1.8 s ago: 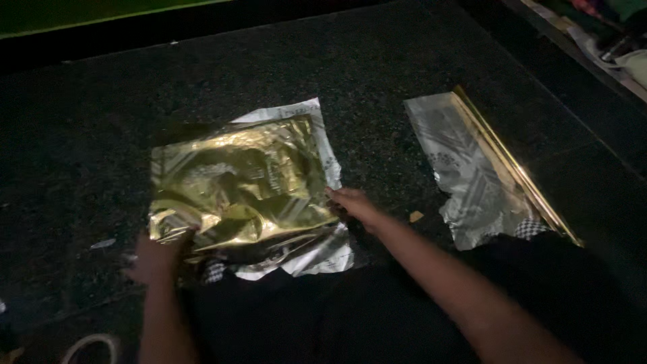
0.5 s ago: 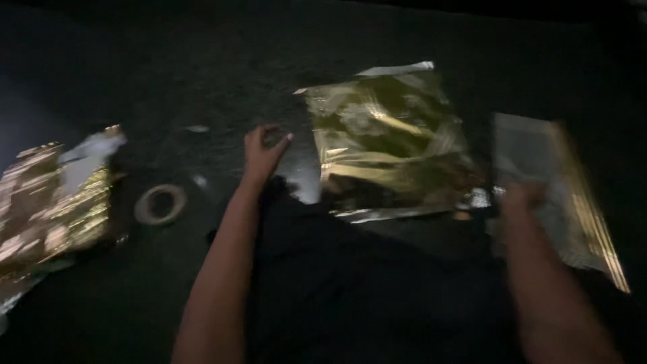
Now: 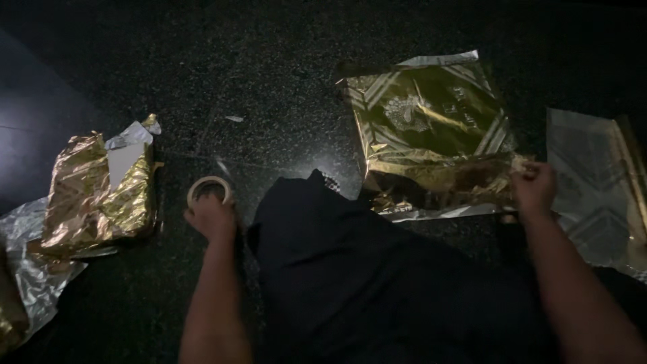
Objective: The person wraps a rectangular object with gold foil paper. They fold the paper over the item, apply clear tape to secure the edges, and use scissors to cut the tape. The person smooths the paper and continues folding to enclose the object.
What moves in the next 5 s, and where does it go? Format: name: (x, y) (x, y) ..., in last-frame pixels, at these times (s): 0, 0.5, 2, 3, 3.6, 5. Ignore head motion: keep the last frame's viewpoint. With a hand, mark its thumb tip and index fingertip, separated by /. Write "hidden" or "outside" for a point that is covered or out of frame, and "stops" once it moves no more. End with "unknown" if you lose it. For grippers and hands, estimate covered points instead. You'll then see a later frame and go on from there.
roll of clear tape: (210, 194) (391, 138) (458, 164) (447, 176) (440, 188) (434, 186)
gold foil-covered rectangular package: (430, 136) (458, 141) (530, 109) stops
left hand: (228, 202)/(214, 202) (401, 145)/(400, 132) (449, 186)/(448, 163) (440, 188)/(438, 169) (434, 184)/(431, 174) (430, 192)/(430, 184)
right hand: (516, 173)/(525, 168) (485, 165)/(493, 153) (465, 199)/(472, 184) (464, 191)/(464, 184) (454, 189)/(454, 183) (441, 197)/(446, 192)

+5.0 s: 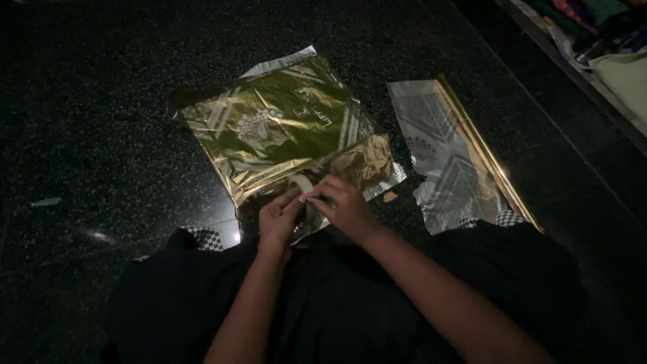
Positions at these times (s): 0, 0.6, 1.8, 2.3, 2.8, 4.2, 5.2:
roll of clear tape: (301, 193) (299, 196) (299, 208) (301, 207) (302, 207) (299, 209) (381, 213)
left hand: (303, 199)/(302, 190) (303, 200)/(299, 191) (298, 203)/(299, 199) (299, 203)/(299, 199) (300, 203)/(300, 199) (293, 202)/(293, 197) (348, 237)/(361, 209)
right hand: (310, 202)/(312, 196) (310, 201)/(312, 197) (313, 212)/(308, 203) (314, 209)/(310, 201) (313, 209)/(310, 201) (310, 207)/(308, 203) (391, 201)/(383, 195)

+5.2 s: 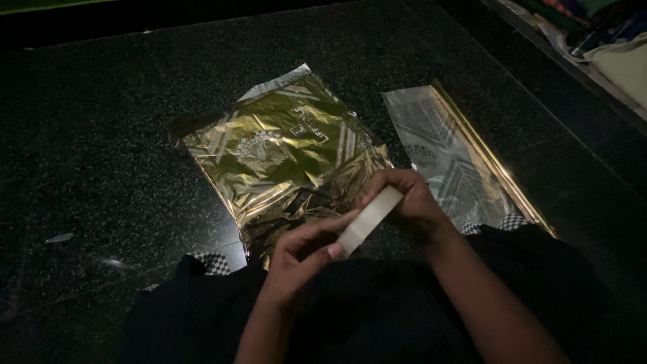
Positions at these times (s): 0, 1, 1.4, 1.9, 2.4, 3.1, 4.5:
left hand: (336, 247)/(348, 217) (344, 243)/(357, 205) (362, 249)/(369, 204) (350, 245)/(355, 213) (350, 246)/(355, 215) (348, 257)/(361, 218) (357, 259)/(347, 211)
right hand: (377, 207)/(370, 202) (380, 198)/(372, 191) (387, 186)/(378, 197) (375, 214)/(364, 202) (362, 192)/(363, 202) (377, 187)/(365, 202) (362, 201)/(346, 206)

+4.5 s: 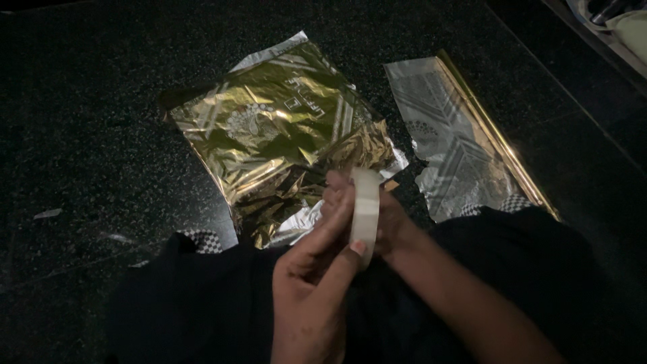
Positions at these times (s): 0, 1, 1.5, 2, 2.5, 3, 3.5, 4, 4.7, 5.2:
roll of clear tape: (364, 215) (372, 217) (376, 199) (365, 210) (368, 211) (362, 191) (337, 197) (345, 208) (339, 203) (337, 204)
left hand: (362, 250)/(352, 198) (360, 242)/(364, 200) (355, 244)/(353, 213) (354, 231)/(355, 202) (369, 247)/(364, 208) (362, 233)/(356, 204) (346, 234)/(338, 192) (344, 231)/(339, 189) (334, 227)/(337, 195) (320, 226)/(330, 209)
right hand: (367, 187)/(350, 192) (390, 202)/(377, 183) (389, 175)/(371, 184) (359, 184)/(359, 170) (352, 187)/(345, 182) (348, 185)/(331, 178) (335, 214)/(330, 228) (349, 185)/(342, 167) (349, 190)/(351, 172) (352, 187)/(361, 174)

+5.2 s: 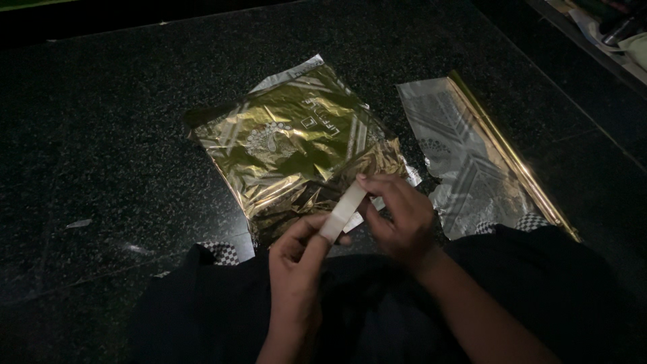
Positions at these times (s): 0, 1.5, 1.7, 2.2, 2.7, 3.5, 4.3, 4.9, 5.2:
roll of clear tape: (344, 211) (299, 214) (322, 215) (323, 211) (319, 211) (319, 211) (309, 199) (304, 196) (303, 198)
left hand: (328, 232)/(336, 216) (304, 223)/(310, 212) (327, 225)/(340, 212) (336, 236)/(344, 222) (333, 234)/(336, 217) (320, 221)/(333, 212) (317, 219)/(323, 196) (314, 222)/(318, 195) (315, 224)/(313, 195)
right hand: (357, 195)/(366, 182) (331, 238)/(328, 221) (342, 222)/(340, 208) (351, 227)/(349, 213) (348, 229)/(345, 219) (335, 217)/(334, 209) (329, 210)/(327, 205) (333, 206)/(327, 201) (335, 209)/(327, 204)

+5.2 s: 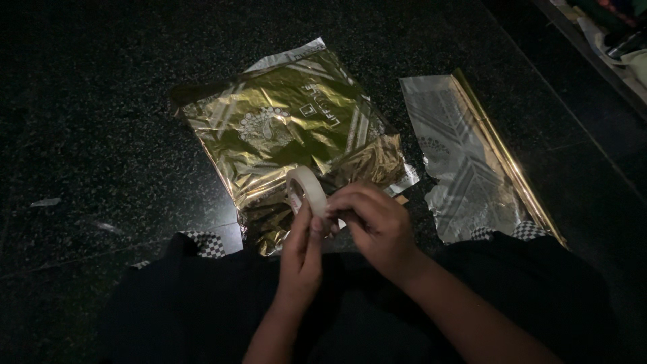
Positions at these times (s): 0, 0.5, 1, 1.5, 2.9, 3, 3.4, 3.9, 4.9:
roll of clear tape: (307, 195) (308, 199) (301, 198) (305, 198) (304, 197) (305, 199) (303, 197) (304, 203) (304, 210)
right hand: (341, 210)/(333, 205) (338, 215)/(334, 205) (333, 217)/(330, 204) (337, 215)/(332, 206) (339, 215)/(329, 210) (335, 214)/(328, 209) (338, 212)/(325, 204) (333, 215)/(324, 210) (327, 219)/(324, 214)

